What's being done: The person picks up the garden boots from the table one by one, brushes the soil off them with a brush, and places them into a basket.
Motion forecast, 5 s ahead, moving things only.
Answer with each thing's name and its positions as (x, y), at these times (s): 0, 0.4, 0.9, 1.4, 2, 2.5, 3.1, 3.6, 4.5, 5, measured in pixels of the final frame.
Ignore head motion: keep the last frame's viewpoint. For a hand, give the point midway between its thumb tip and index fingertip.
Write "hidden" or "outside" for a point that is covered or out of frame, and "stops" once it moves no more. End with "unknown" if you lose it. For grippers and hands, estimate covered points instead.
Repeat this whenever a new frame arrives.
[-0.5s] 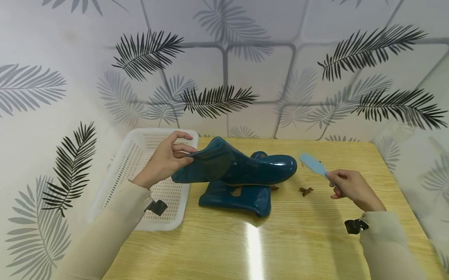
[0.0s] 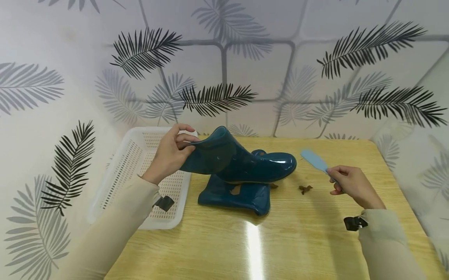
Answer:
teal rubber boot: (236, 160) (238, 156) (243, 154) (243, 152) (256, 161) (266, 172) (259, 170) (254, 171) stops
light blue brush: (321, 165) (320, 168) (313, 179) (318, 181) (319, 171) (318, 170) (308, 166) (305, 164) (263, 171) (259, 167)
left hand: (198, 140) (205, 129) (213, 118) (213, 115) (230, 107) (231, 129) (215, 140) (212, 142) (214, 151) (216, 150)
right hand: (319, 170) (318, 173) (314, 184) (317, 185) (318, 176) (317, 174) (307, 171) (303, 168) (268, 173) (267, 168)

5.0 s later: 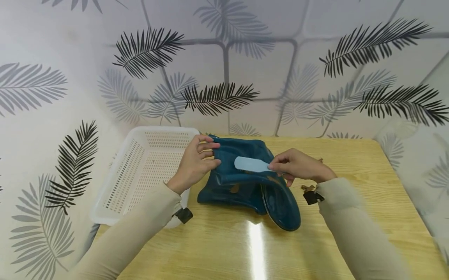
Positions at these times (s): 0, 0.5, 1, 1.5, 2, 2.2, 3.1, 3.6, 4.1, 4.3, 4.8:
teal rubber boot: (257, 173) (256, 172) (254, 170) (254, 169) (253, 170) (254, 169) (253, 168) (253, 169) (253, 168) stops
light blue brush: (261, 166) (269, 161) (273, 159) (279, 160) (275, 168) (277, 160) (289, 170) (285, 167) (288, 169) (306, 168) (277, 178)
left hand: (218, 150) (218, 150) (215, 151) (214, 150) (213, 149) (215, 150) (211, 149) (211, 151) stops
right hand: (269, 167) (275, 165) (277, 163) (283, 162) (281, 168) (282, 163) (294, 171) (292, 169) (296, 170) (307, 170) (284, 180)

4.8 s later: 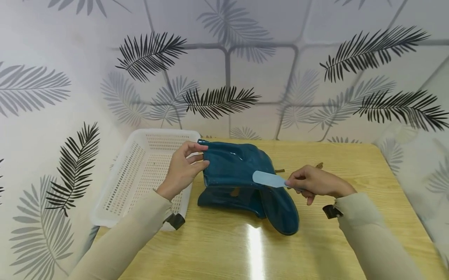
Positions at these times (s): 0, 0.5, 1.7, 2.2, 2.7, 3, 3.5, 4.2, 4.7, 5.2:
teal rubber boot: (250, 171) (251, 171) (250, 170) (250, 170) (249, 170) (250, 170) (252, 170) (225, 162) (196, 143) (139, 130)
light blue brush: (278, 182) (290, 173) (302, 180) (296, 182) (294, 183) (306, 181) (308, 182) (306, 179) (302, 178) (300, 175)
left hand: (210, 156) (211, 155) (208, 152) (208, 152) (207, 153) (209, 154) (220, 143) (213, 129) (161, 108) (98, 99)
right hand: (284, 183) (295, 179) (307, 183) (301, 185) (302, 186) (310, 185) (310, 185) (310, 184) (305, 183) (301, 180)

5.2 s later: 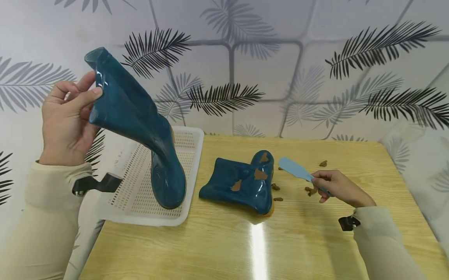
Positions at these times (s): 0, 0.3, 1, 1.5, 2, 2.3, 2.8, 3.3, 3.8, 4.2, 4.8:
teal rubber boot: (144, 126) (133, 134) (137, 151) (143, 155) (140, 158) (139, 159) (135, 159) stops
light blue brush: (303, 173) (301, 173) (305, 170) (304, 172) (303, 172) (299, 171) (288, 168) (283, 169) (283, 171) stops
left hand: (104, 95) (95, 102) (107, 123) (115, 131) (125, 131) (148, 140) (202, 163) (216, 176) (213, 177) (209, 172) (219, 166)
right hand: (304, 178) (303, 174) (308, 170) (307, 171) (304, 170) (302, 169) (292, 166) (288, 167) (287, 168) (286, 168) (284, 169)

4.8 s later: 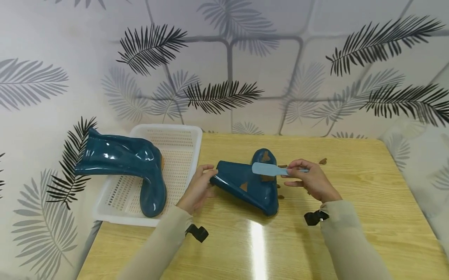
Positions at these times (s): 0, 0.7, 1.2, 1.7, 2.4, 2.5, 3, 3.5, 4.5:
teal rubber boot: (250, 184) (245, 176) (245, 175) (244, 174) (245, 174) (245, 174) (243, 172) stops
light blue brush: (279, 170) (282, 175) (280, 170) (289, 172) (293, 170) (283, 169) (293, 173) (292, 178) (280, 176)
left hand: (217, 165) (213, 157) (213, 155) (212, 155) (213, 155) (214, 155) (214, 153) stops
right hand: (283, 167) (288, 172) (290, 167) (297, 168) (302, 168) (296, 167) (303, 169) (302, 173) (295, 171)

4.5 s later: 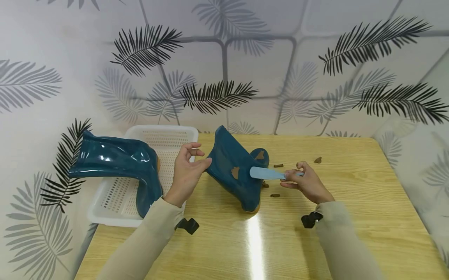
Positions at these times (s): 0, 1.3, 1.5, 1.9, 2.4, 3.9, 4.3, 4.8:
light blue brush: (276, 175) (273, 165) (250, 166) (255, 176) (248, 175) (252, 171) (246, 171) (248, 169)
left hand: (208, 151) (207, 152) (208, 151) (206, 153) (206, 155) (200, 157) stops
right hand: (291, 170) (286, 163) (267, 162) (269, 170) (265, 168) (267, 164) stops

